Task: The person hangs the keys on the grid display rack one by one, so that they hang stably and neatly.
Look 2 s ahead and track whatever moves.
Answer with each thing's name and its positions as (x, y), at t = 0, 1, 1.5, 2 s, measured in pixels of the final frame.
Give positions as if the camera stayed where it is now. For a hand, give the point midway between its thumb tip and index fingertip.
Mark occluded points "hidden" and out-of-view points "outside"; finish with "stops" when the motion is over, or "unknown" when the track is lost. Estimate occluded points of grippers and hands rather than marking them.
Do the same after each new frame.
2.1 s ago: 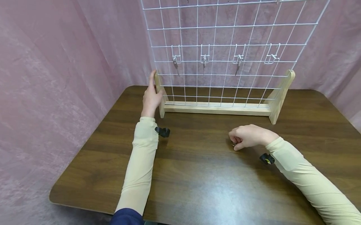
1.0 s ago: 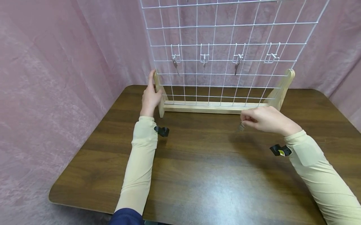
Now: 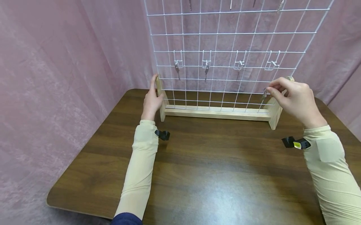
silver key with ring: (264, 96) (277, 73) (271, 72) (271, 72)
right hand: (266, 89) (280, 63) (279, 69) unknown

